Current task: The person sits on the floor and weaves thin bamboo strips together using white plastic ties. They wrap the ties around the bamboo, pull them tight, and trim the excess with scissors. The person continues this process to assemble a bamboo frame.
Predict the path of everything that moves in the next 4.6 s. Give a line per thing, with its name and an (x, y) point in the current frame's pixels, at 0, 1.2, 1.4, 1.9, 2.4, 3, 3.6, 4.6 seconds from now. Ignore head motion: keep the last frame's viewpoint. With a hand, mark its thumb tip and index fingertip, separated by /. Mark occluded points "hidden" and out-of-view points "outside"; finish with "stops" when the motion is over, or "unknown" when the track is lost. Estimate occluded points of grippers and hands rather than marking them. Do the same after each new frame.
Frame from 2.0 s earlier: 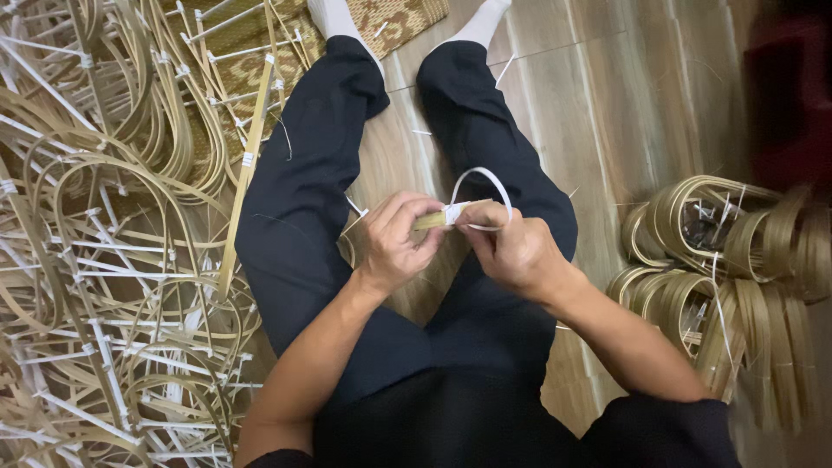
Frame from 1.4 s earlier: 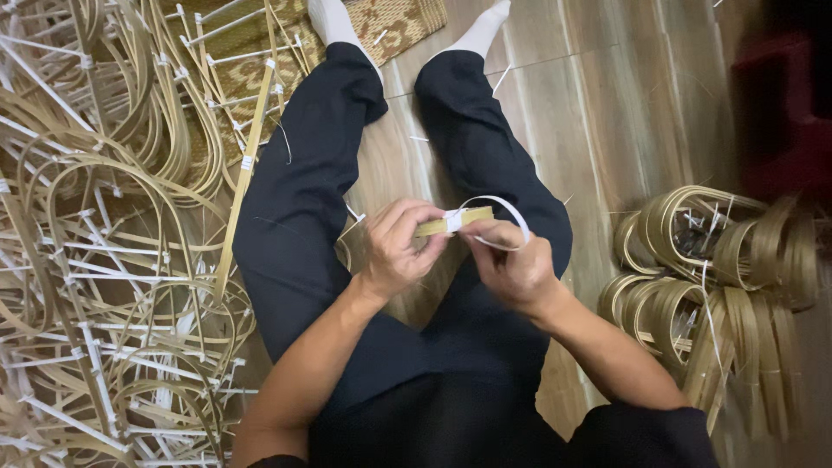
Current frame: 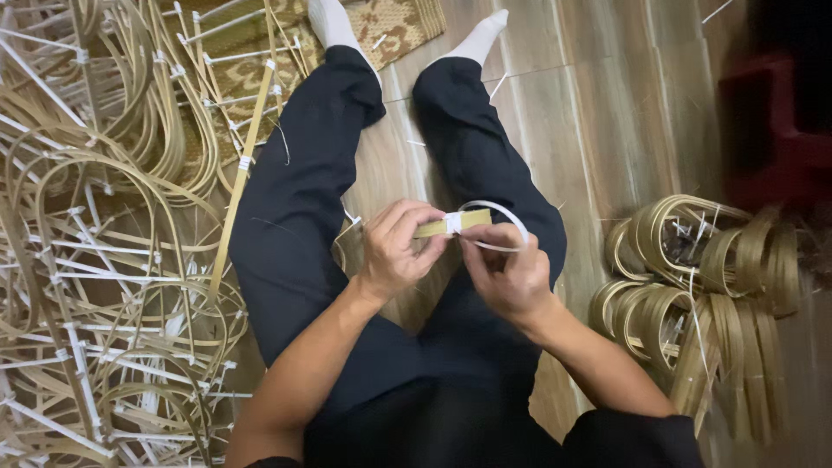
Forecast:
U-shaped bamboo frame with white crossbars: (452, 224) (457, 223) (446, 226) (435, 228) (460, 224) (444, 220) (459, 212) (453, 220)
white plastic tie strip: (501, 208) (482, 206) (479, 201) (479, 271) (468, 170) (483, 164) (487, 237) (452, 222)
left hand: (445, 231)/(437, 216) (442, 230)/(439, 214) (443, 233)/(441, 214) (443, 233)/(441, 219) (447, 238)/(447, 221) (448, 237)/(460, 227) (437, 225)/(456, 207) (465, 228)/(458, 206)
right hand: (460, 241)/(489, 229) (462, 235)/(481, 220) (462, 230)/(481, 211) (451, 221)/(456, 203) (601, 108)/(596, 109) (478, 204)/(486, 168) (471, 249)/(488, 231) (462, 201)/(455, 179)

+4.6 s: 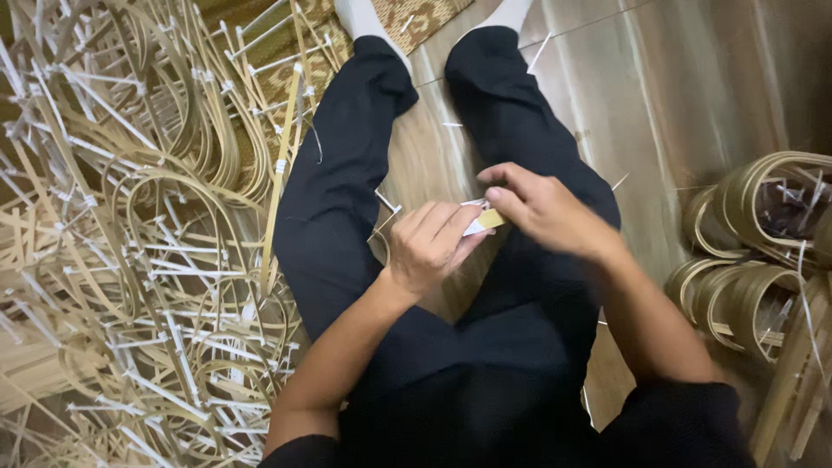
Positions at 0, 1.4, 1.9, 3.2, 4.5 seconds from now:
U-shaped bamboo frame with white crossbars: (478, 220) (478, 225) (452, 212) (439, 278) (436, 304)
white plastic tie strip: (477, 221) (458, 301) (467, 289) (459, 334) (465, 363)
left hand: (488, 228)/(477, 206) (480, 239)/(483, 235) (460, 347)/(464, 323) (438, 318)/(443, 317) (428, 364)/(426, 361)
right hand: (489, 199)/(483, 177) (494, 233)/(502, 196) (485, 213)/(495, 196) (463, 282)/(482, 289) (434, 329)/(449, 325)

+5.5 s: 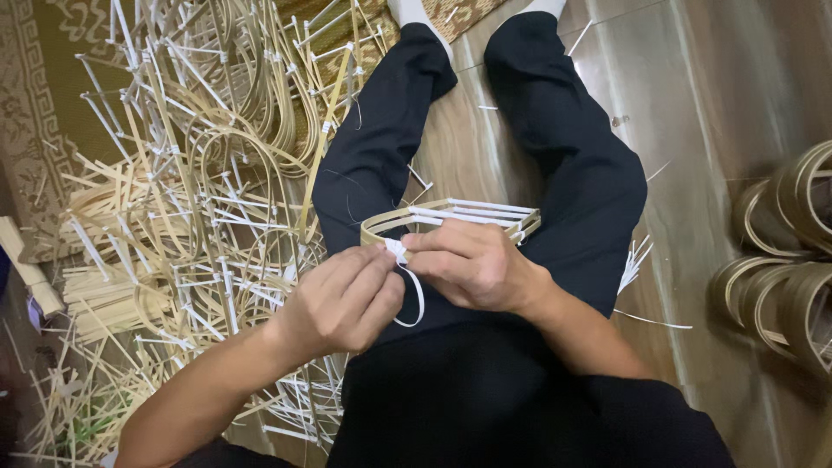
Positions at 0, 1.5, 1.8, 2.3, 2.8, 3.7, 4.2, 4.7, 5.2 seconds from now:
U-shaped bamboo frame with white crossbars: (449, 221) (418, 272) (436, 271) (463, 247) (465, 294) (480, 157) (479, 157) (481, 167) (478, 168)
white plastic tie strip: (416, 289) (366, 230) (403, 218) (398, 179) (442, 350) (472, 204) (489, 241) (488, 243) (480, 233)
left hand: (392, 278)/(391, 270) (391, 235)/(396, 228) (422, 275)/(432, 261) (425, 250)/(435, 236) (432, 317)/(440, 300) (467, 196)/(473, 166) (469, 202)/(472, 166) (468, 192)/(472, 201) (464, 190)/(464, 176)
right hand: (420, 266)/(416, 260) (450, 285)/(451, 289) (451, 283)/(456, 285) (466, 286)/(463, 290) (489, 301)/(510, 304) (463, 215)/(473, 183) (477, 203)/(491, 182) (482, 207)/(493, 187) (475, 195)/(483, 182)

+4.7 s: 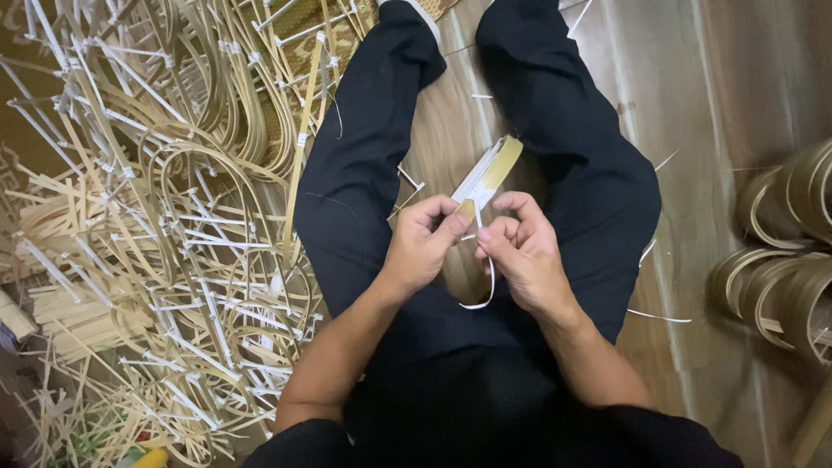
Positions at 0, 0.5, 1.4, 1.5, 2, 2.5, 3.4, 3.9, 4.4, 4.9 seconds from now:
U-shaped bamboo frame with white crossbars: (481, 185) (477, 185) (371, 85) (361, 223) (334, 312) (357, 326) (346, 339) (350, 343) (350, 394) (356, 398)
white plastic tie strip: (491, 270) (482, 259) (184, 118) (242, 146) (514, 277) (526, 306) (527, 315) (525, 304) (488, 286) (488, 288)
left hand: (467, 214)/(471, 221) (463, 214)/(462, 195) (183, 133)/(213, 130) (293, 154)/(308, 155) (481, 245)/(496, 231) (494, 289)/(488, 257) (493, 319)/(505, 307) (492, 320)/(495, 312) (470, 310)/(479, 303) (484, 313)/(487, 304)
right hand: (484, 231)/(494, 205) (475, 215)/(483, 197) (675, 183)/(676, 159) (618, 175)/(616, 151) (492, 250)/(475, 231) (502, 274)/(490, 256) (494, 272)/(479, 257) (490, 275)/(478, 258) (498, 288)/(483, 267) (492, 293)/(478, 274)

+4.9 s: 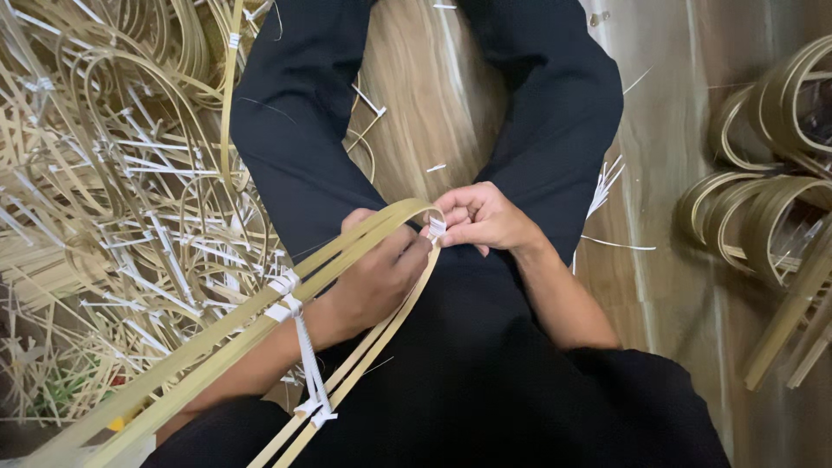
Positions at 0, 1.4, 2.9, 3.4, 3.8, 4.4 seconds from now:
white plastic tie strip: (435, 231) (430, 228) (429, 236) (424, 251) (432, 245) (384, 201)
left hand: (425, 256)/(428, 247) (421, 252)/(425, 241) (427, 253)/(423, 249) (425, 218)/(425, 208) (438, 228)/(433, 213) (284, 120)/(281, 124)
right hand: (444, 239)/(430, 219) (437, 243)/(422, 215) (440, 241)/(423, 208) (441, 239)/(425, 201) stops

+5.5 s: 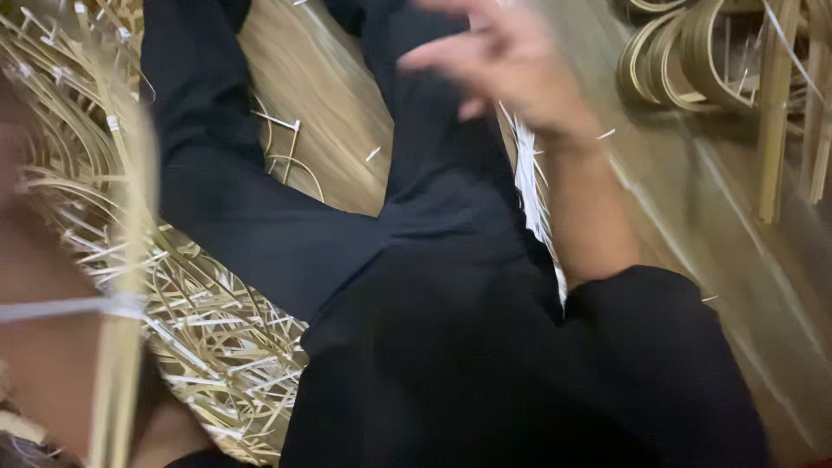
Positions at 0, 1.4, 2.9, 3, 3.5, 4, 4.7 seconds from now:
U-shaped bamboo frame with white crossbars: (91, 299) (278, 156) (281, 147) (269, 140) (237, 156) (254, 152) (261, 179)
white plastic tie strip: hidden (422, 216) (396, 205) (381, 177) hidden hidden hidden
black scissors: hidden (525, 167) (501, 215) (516, 219) hidden hidden hidden
left hand: (61, 110)/(146, 103) (441, 195)/(431, 183) (421, 187)/(419, 184) (402, 160)/(400, 153) outside/(462, 414) (411, 213)/(401, 194) outside/(29, 268)
right hand: (451, 60)/outside (519, 186)/(534, 185) (500, 230)/(501, 238) (521, 231)/(520, 235) (523, 180)/(529, 184) (524, 170)/(526, 161) (524, 164)/(529, 155)

